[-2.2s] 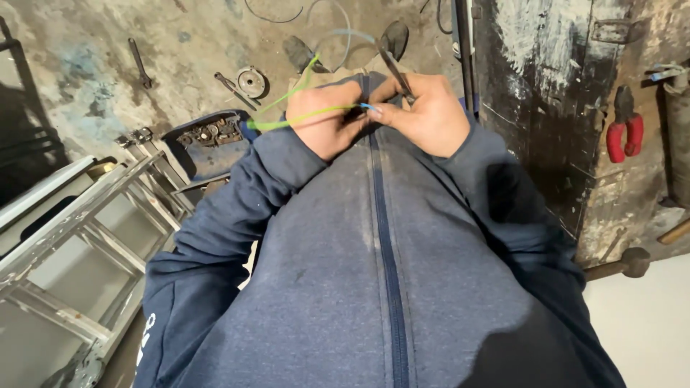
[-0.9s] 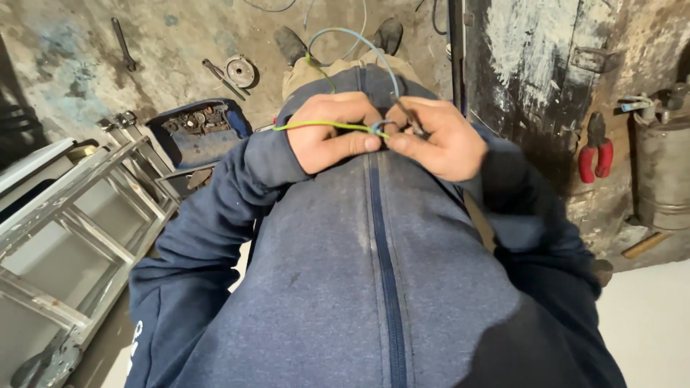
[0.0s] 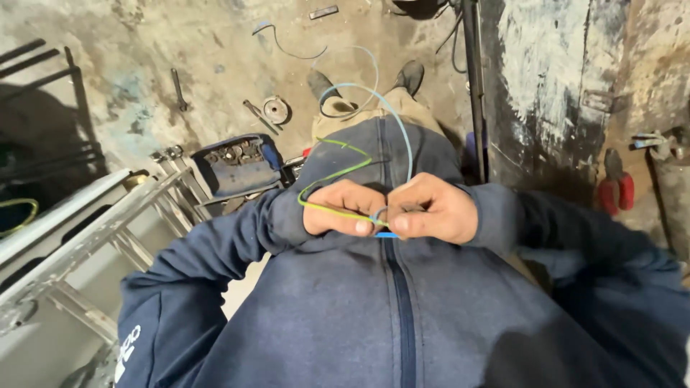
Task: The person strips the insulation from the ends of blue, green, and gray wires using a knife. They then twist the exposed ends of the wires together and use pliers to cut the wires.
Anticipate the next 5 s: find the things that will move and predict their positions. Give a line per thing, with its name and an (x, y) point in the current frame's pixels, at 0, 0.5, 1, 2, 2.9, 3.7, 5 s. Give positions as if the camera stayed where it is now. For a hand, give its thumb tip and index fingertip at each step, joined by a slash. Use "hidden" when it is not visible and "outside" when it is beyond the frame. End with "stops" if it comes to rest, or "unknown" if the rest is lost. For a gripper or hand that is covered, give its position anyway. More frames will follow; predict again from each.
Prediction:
gray cable with green and blue inner wires: (379, 219) (381, 238) (380, 228) (377, 200) (361, 152) (339, 142) (388, 188)
small dark-handled knife: (415, 208) (446, 227) (479, 248) (524, 198) (516, 130) (512, 129) (405, 204)
left hand: (367, 235)/(375, 238) (374, 260)/(355, 246) (361, 246)/(346, 237) (354, 229)/(340, 215) (349, 160)/(342, 173) (305, 130)/(307, 155) (355, 150)/(353, 182)
right hand: (396, 229)/(406, 236) (410, 251)/(424, 248) (427, 227)/(430, 226) (468, 205)/(469, 212) (499, 126)/(482, 134) (512, 116)/(502, 134) (389, 194)/(407, 189)

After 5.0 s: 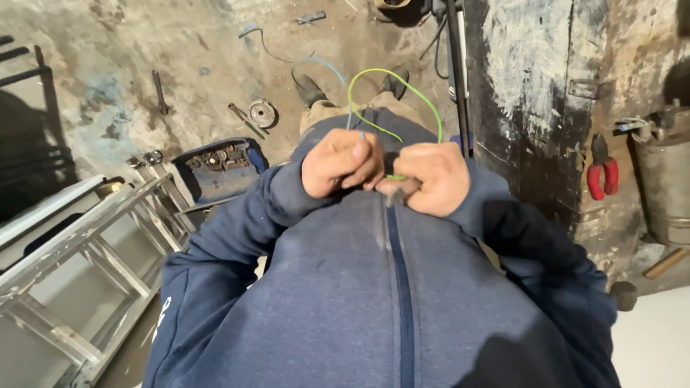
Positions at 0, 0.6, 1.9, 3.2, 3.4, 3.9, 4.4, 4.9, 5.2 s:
gray cable with green and blue inner wires: (386, 177) (371, 175) (396, 166) (363, 187) (345, 163) (348, 120) (397, 131) (401, 218) (372, 201)
small dark-handled knife: (401, 194) (465, 216) (451, 211) (467, 229) (479, 198) (621, 92) (399, 75) (309, 69) (309, 69)
left hand: (355, 137)/(351, 171) (291, 129)/(295, 155) (391, 170)/(397, 161) (335, 183)/(329, 171) (326, 171)/(317, 161) (334, 127)/(332, 130) (383, 140)/(380, 131) (392, 225)/(352, 214) (324, 202)/(299, 194)
right hand: (385, 184)/(403, 179) (437, 196)/(469, 203) (425, 183)/(421, 174) (427, 205)/(446, 213) (467, 174)/(457, 173) (611, 106)/(633, 102) (423, 144)/(426, 118) (422, 223)/(452, 219) (440, 225)/(467, 224)

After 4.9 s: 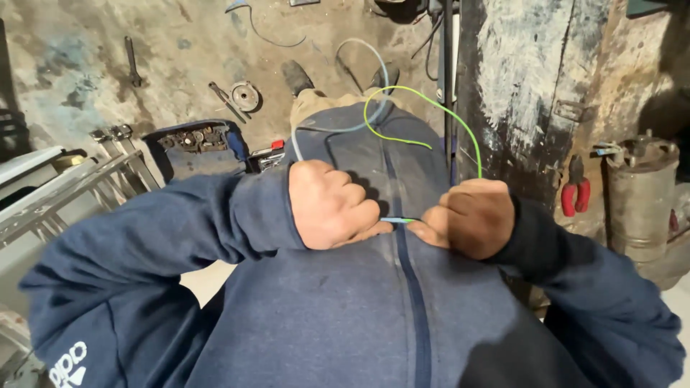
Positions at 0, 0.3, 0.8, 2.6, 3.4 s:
gray cable with green and blue inner wires: (392, 220) (364, 200) (311, 150) (241, 85) (326, 111)
left hand: (384, 227)/(345, 212) (316, 197)/(290, 186) (258, 116)/(218, 105) (9, 44)/outside (348, 99)/(334, 100)
right hand: (412, 226)/(442, 225) (428, 230)/(455, 230) (393, 195)/(419, 211) (404, 162)/(412, 161) (331, 137)/(342, 145)

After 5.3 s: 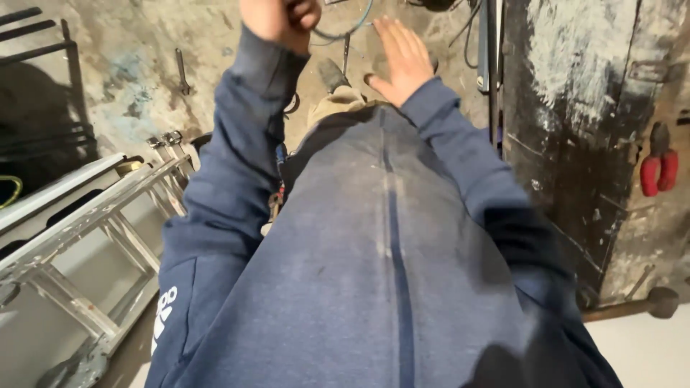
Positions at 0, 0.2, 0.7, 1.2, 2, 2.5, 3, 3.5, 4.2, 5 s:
gray cable with green and blue inner wires: (343, 34) (336, 57) (317, 56) (327, 71) (344, 99) (337, 89) (338, 67) (378, 73) (437, 51) (310, 93)
red-handled pliers: (659, 161) (659, 161) (659, 161) (659, 161) (659, 161) (659, 161) (659, 161) (659, 161) (650, 153) (430, 107)
left hand: outside outside (240, 50)/(234, 38) (275, 58)/(297, 76) (259, 39)/(296, 50) (247, 47)/(286, 52) (332, 83)/(325, 104) (365, 94)/(373, 83) (426, 97)/(423, 108) (395, 137)/(401, 114)
right hand: (368, 79)/(378, 24) (360, 55)/(370, 1) (346, 16)/(340, 22) unknown

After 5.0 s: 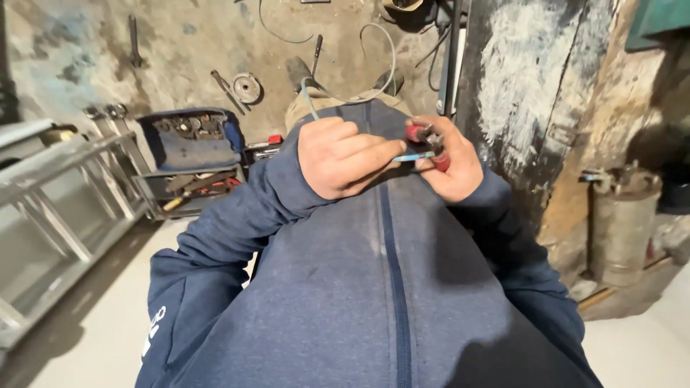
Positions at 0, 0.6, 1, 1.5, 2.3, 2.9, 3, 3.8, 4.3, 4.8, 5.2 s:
gray cable with green and blue inner wires: (310, 106) (291, 109) (277, 110) (279, 109) (384, 78) (377, 82) (373, 79) (283, 79) (266, 121) (303, 112) (359, 112)
red-handled pliers: (428, 143) (407, 140) (403, 141) (403, 140) (401, 126) (408, 122) (409, 122) (413, 152) (408, 179) (463, 162) (456, 148)
left hand: (388, 164)/(400, 144) (380, 159)/(393, 133) (368, 159)/(389, 129) (366, 158)/(383, 128) (378, 128)/(386, 132) (381, 144)/(396, 136) (381, 144)/(397, 134) (364, 148)/(379, 131) (349, 194)/(345, 188) (308, 223)/(313, 204) (325, 222)/(327, 206)
right hand: (421, 157)/(419, 119) (409, 153)/(401, 110) (403, 159)/(398, 103) (393, 153)/(391, 119) (391, 133)/(396, 86) (384, 130)/(414, 79) (385, 130)/(416, 79) (399, 173)/(396, 133) (423, 163)/(429, 142) (445, 173)/(465, 132) (443, 163)/(454, 120)

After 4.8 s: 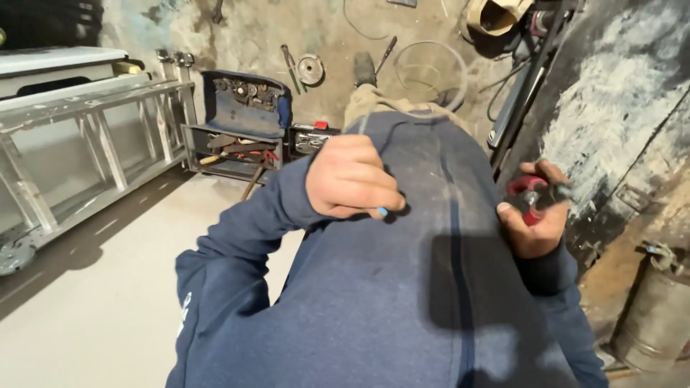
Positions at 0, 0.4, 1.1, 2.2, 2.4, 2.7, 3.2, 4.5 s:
gray cable with green and blue inner wires: (415, 108) (469, 123) (513, 151) (546, 173) (415, 149) (326, 146) (323, 65) (404, 115)
red-handled pliers: (536, 197) (533, 182) (655, 226) (434, 12) (434, 12) (434, 12) (434, 12) hidden
left hand: (384, 218)/(397, 201) (398, 221)/(405, 206) (395, 181)/(403, 189) (421, 151)/(409, 171) (263, 193)/(267, 183) (86, 201)/(110, 201) (228, 92)/(209, 80) (410, 92)/(401, 89)
right hand: (506, 203)/(541, 167) (507, 192)/(533, 152) (625, 238)/(639, 238) (465, 118)/(498, 65) (424, 118)/(428, 78) (375, 113)/(376, 87) (370, 84)/(375, 79) (413, 127)/(423, 136)

